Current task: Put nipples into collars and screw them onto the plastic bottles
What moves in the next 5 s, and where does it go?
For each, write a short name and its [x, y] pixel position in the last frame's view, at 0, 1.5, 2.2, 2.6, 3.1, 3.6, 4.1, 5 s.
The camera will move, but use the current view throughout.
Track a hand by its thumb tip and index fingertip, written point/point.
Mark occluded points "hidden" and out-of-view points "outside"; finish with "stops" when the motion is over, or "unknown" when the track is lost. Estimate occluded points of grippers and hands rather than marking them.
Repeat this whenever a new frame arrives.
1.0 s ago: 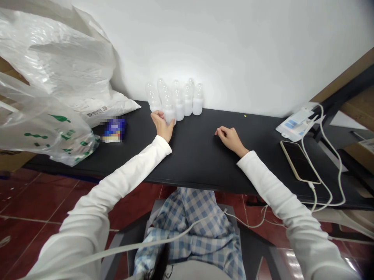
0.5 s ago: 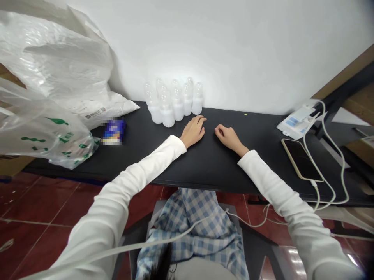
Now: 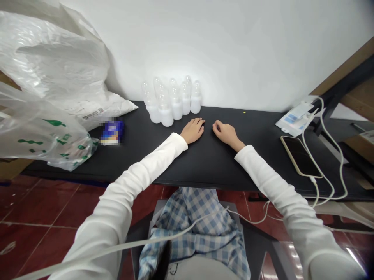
translucent white plastic bottle: [167, 115] [197, 121] [203, 127] [198, 125] [199, 127] [197, 119] [203, 107] [220, 103]
clear dome cap: [164, 96] [210, 122] [220, 126] [211, 123] [215, 126] [226, 114] [233, 112] [234, 114]
white plastic collar ring: [165, 106] [204, 122] [212, 127] [206, 124] [209, 127] [220, 114] [225, 111] [226, 113]
left hand: [203, 127]/[205, 121] [200, 126]/[205, 115] [209, 132]/[207, 122] [203, 122]/[203, 121] [204, 126]/[202, 123] [198, 115]/[199, 115] [206, 117]/[200, 112] [215, 113]/[217, 114]
right hand: [214, 126]/[214, 128] [224, 117]/[216, 123] [213, 120]/[217, 128] [212, 128]/[206, 126] [211, 125]/[211, 126] [226, 119]/[219, 117] [228, 114]/[232, 108] [230, 112]/[232, 112]

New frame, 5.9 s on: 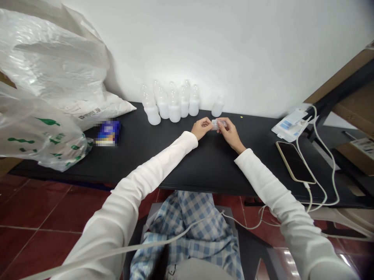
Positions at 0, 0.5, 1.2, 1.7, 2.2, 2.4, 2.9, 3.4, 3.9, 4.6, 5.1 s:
clear dome cap: [222, 124] [221, 125] [220, 123] [223, 120] [221, 124] [220, 124] [219, 125] [217, 125] [220, 124] [242, 122] [242, 122]
white plastic collar ring: [214, 124] [213, 125] [214, 122] [215, 121] [213, 124] [212, 124] [212, 125] [211, 124] [212, 124] [207, 122] [210, 123]
left hand: [214, 126]/[210, 127] [213, 128]/[209, 127] [210, 127]/[208, 125] [214, 126]/[211, 124] [211, 127]/[210, 126] [210, 126]/[208, 127] [209, 127]/[209, 127] [209, 124]/[207, 125] [212, 120]/[208, 124] [206, 115]/[204, 121] [211, 117]/[209, 122]
right hand: [218, 123]/[216, 121] [216, 128]/[216, 122] [215, 129]/[214, 122] [219, 123]/[219, 117] [214, 125]/[216, 122] [214, 127]/[214, 122] [215, 130]/[213, 124] [220, 130]/[212, 130] [214, 127]/[216, 124] [239, 122]/[248, 110] [223, 125]/[223, 118]

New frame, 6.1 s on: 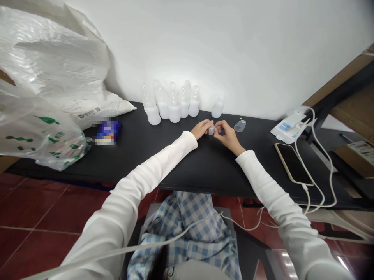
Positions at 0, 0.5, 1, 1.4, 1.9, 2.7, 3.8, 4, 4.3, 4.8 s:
translucent white plastic bottle: [175, 113] [175, 113] [175, 113] [175, 109] [207, 125] [204, 128] [195, 113] [203, 111] [209, 107] [211, 108]
clear dome cap: [174, 96] [174, 96] [174, 96] [174, 95] [226, 125] [227, 127] [235, 115] [241, 116] [244, 115] [244, 116]
white plastic collar ring: [211, 130] [201, 124] stops
white plastic collar ring: [174, 105] [174, 105] [174, 105] [174, 103] [220, 125] [219, 127] [228, 112] [234, 113] stops
clear silicone nipple: [215, 130] [220, 124] [222, 128] stops
left hand: [215, 120]/[209, 129] [204, 115]/[203, 121] [203, 123]/[200, 119] [179, 116]/[165, 106] [201, 127]/[209, 121] [204, 118]/[207, 122] [192, 103]/[198, 115] [207, 113]/[203, 107] [210, 114]/[207, 103] unknown
right hand: [214, 131]/[215, 128] [221, 128]/[217, 125] [222, 129]/[220, 118] [225, 123]/[226, 116] [229, 122]/[225, 116] [222, 125]/[222, 126] [231, 121]/[232, 116] [233, 119]/[239, 111] [236, 119]/[244, 110] [235, 118]/[243, 110]

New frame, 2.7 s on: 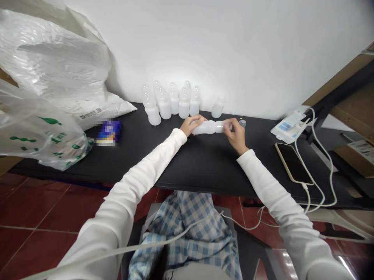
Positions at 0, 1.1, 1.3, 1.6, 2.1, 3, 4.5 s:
translucent white plastic bottle: [204, 128] [195, 113] [203, 111] [209, 107] [211, 108] [216, 110] [216, 110]
clear dome cap: [227, 127] [235, 115] [241, 116] [244, 115] [244, 116] [225, 127] [222, 126]
white plastic collar ring: [219, 127] [228, 112] [234, 113] [237, 111] [237, 113] [217, 128] [214, 126]
left hand: [204, 118]/[207, 122] [192, 103]/[198, 116] [207, 113]/[203, 107] [211, 114]/[207, 103] unknown
right hand: [222, 124]/[222, 125] [231, 121]/[232, 115] [233, 119]/[240, 111] [236, 118]/[244, 110] [236, 118]/[243, 110] [220, 122]/[222, 126] [216, 129]/[218, 121]

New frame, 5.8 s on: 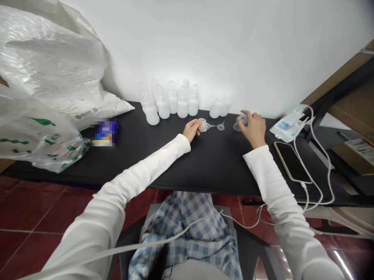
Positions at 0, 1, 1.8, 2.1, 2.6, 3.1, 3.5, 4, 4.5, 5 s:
translucent white plastic bottle: [151, 114] [151, 114] [151, 114] [151, 114] [151, 114] [151, 107] [199, 126] [196, 129] [191, 136] [196, 131]
clear dome cap: [147, 98] [147, 98] [147, 98] [147, 98] [147, 98] [147, 92] [216, 128] [214, 129] stops
white plastic collar ring: [203, 125] [209, 127] [190, 121] [192, 123] stops
white plastic collar ring: [149, 106] [149, 106] [149, 106] [149, 106] [149, 106] [149, 99] [209, 128] [206, 129] stops
left hand: [204, 116]/[198, 127] [210, 127]/[205, 126] [191, 117]/[187, 119] [193, 127]/[190, 121] [156, 104]/[149, 102] [163, 104]/[155, 107] [199, 132]/[201, 122] [199, 137]/[199, 124] [196, 132]/[198, 130] [197, 137]/[200, 125]
right hand: [238, 118]/[241, 111] [211, 132]/[212, 128] [214, 130]/[211, 126] [216, 130]/[209, 125] [218, 128]/[211, 119] [216, 127]/[214, 119] [214, 129]/[211, 121] [209, 132]/[206, 125] [210, 138]/[208, 140] [208, 133]/[207, 126]

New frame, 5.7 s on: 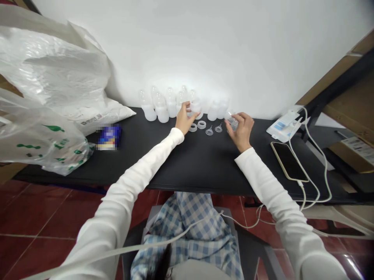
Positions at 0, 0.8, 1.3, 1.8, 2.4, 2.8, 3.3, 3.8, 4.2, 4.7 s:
translucent white plastic bottle: [196, 109] [213, 110] stops
clear dome cap: [234, 119] [237, 118] [225, 130] [222, 131] [216, 130] [241, 114] [238, 123] stops
white plastic collar ring: [228, 116] [230, 117] [217, 131] [213, 132] [208, 128] [188, 125] [191, 125] [203, 132] [206, 133] [192, 130]
clear silicone nipple: hidden hidden hidden hidden hidden [192, 126] [195, 126] [207, 133] [210, 133] [218, 127]
left hand: [199, 112]/[193, 102] [214, 113]/[212, 105] [218, 135]/[214, 133] [213, 134]/[208, 133] [205, 129]/[202, 129] [186, 121]/[183, 125] [190, 122]/[186, 126] [201, 134]/[199, 131] [204, 138]/[204, 128] [191, 121]/[190, 128]
right hand: [226, 121]/[231, 115] [229, 119]/[236, 111] [218, 126]/[222, 128] [213, 128]/[218, 129] [209, 134]/[211, 126] [235, 120]/[238, 109] [231, 122]/[236, 111] [206, 137]/[206, 132] [208, 134]/[212, 133] [215, 131]/[218, 130]

